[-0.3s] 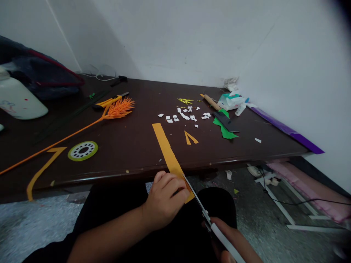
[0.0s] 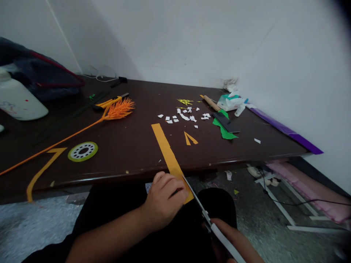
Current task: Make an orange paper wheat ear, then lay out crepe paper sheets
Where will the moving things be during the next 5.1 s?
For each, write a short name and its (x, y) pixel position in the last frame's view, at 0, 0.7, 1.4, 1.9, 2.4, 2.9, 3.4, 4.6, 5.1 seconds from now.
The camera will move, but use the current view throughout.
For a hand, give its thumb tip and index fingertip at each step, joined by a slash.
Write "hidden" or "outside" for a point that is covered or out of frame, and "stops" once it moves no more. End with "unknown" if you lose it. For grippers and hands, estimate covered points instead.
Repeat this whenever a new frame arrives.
wide orange paper strip: (171, 161) (175, 169) (173, 171) (175, 176) (175, 175) (175, 176) (176, 178) (182, 190) (181, 186)
left hand: (183, 193)/(189, 195) (188, 205)/(194, 208) (186, 208)/(192, 210) (173, 181)/(177, 186) (183, 180)/(184, 181) (186, 184)/(185, 185) (181, 179)/(182, 183) (188, 192)/(188, 198) (179, 177)/(180, 188)
right hand: (215, 260)/(200, 234) (223, 259)/(198, 226) (216, 252)/(195, 224) (202, 228)/(193, 226) (202, 235)/(194, 220) (217, 257)/(193, 219) (214, 256)/(194, 226) (220, 257)/(192, 219) unknown

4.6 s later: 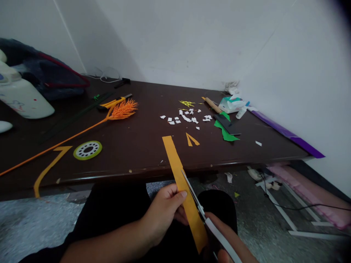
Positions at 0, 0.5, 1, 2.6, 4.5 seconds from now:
white-handled scissors: (202, 213) (202, 212) (202, 212) hidden (170, 190)
wide orange paper strip: (184, 190) (183, 186) (181, 177) (180, 181) (135, 163)
left hand: (189, 192)/(190, 198) (181, 177)/(181, 188) (183, 177)/(180, 188) (186, 185)/(186, 191) (133, 152)/(133, 163)

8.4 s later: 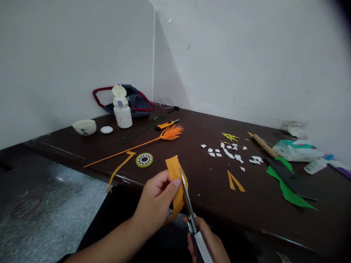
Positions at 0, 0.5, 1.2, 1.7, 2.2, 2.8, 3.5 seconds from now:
white-handled scissors: (192, 224) (192, 225) (195, 217) (196, 215) (201, 204) (249, 172) (214, 154)
wide orange paper strip: (178, 192) (177, 192) (182, 196) (184, 196) (191, 192) (214, 170) (201, 164)
thin orange paper sliver: hidden hidden hidden hidden hidden (224, 185) (207, 183)
left hand: (180, 180)/(184, 183) (179, 180)/(183, 183) (186, 189)/(190, 195) (188, 188)/(191, 196) (196, 184)/(198, 191) (209, 136)/(205, 140) (199, 130)/(197, 134)
right hand: (182, 241)/(179, 225) (183, 233)/(177, 226) (187, 227)/(180, 220) (192, 230)/(182, 219) (221, 234)/(190, 213) (256, 175)/(237, 172) (210, 160)/(219, 156)

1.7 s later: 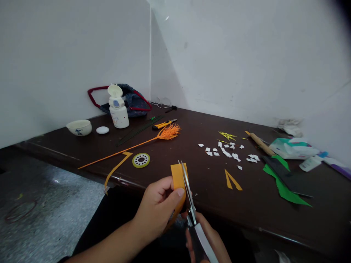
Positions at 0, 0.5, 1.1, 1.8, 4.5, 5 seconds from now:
white-handled scissors: (192, 216) (198, 204) (245, 171) (211, 153) hidden hidden
wide orange paper strip: (180, 197) (188, 192) (212, 169) (199, 164) (193, 182) (193, 183)
thin orange paper sliver: hidden hidden (221, 184) (204, 183) (229, 172) (229, 172)
left hand: (184, 189)/(188, 196) (193, 184)/(195, 191) (206, 135)/(202, 139) (196, 130)/(194, 133) (217, 219)/(220, 233) (219, 221)/(221, 237)
right hand: (189, 231)/(179, 219) (217, 234)/(187, 213) (252, 174)/(234, 171) (207, 159)/(216, 156) unknown

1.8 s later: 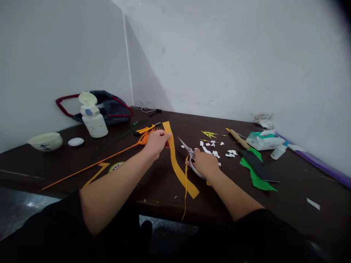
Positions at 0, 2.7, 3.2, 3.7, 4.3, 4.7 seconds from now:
white-handled scissors: (191, 154) hidden hidden hidden outside outside
wide orange paper strip: (177, 167) (170, 187) (171, 187) (170, 188) stops
thin orange paper sliver: (186, 184) (204, 172) stops
left hand: (173, 134)/(170, 137) (192, 219)/(196, 233) (194, 221)/(197, 237) (192, 221)/(194, 235) (190, 218)/(193, 233) (190, 217)/(192, 232)

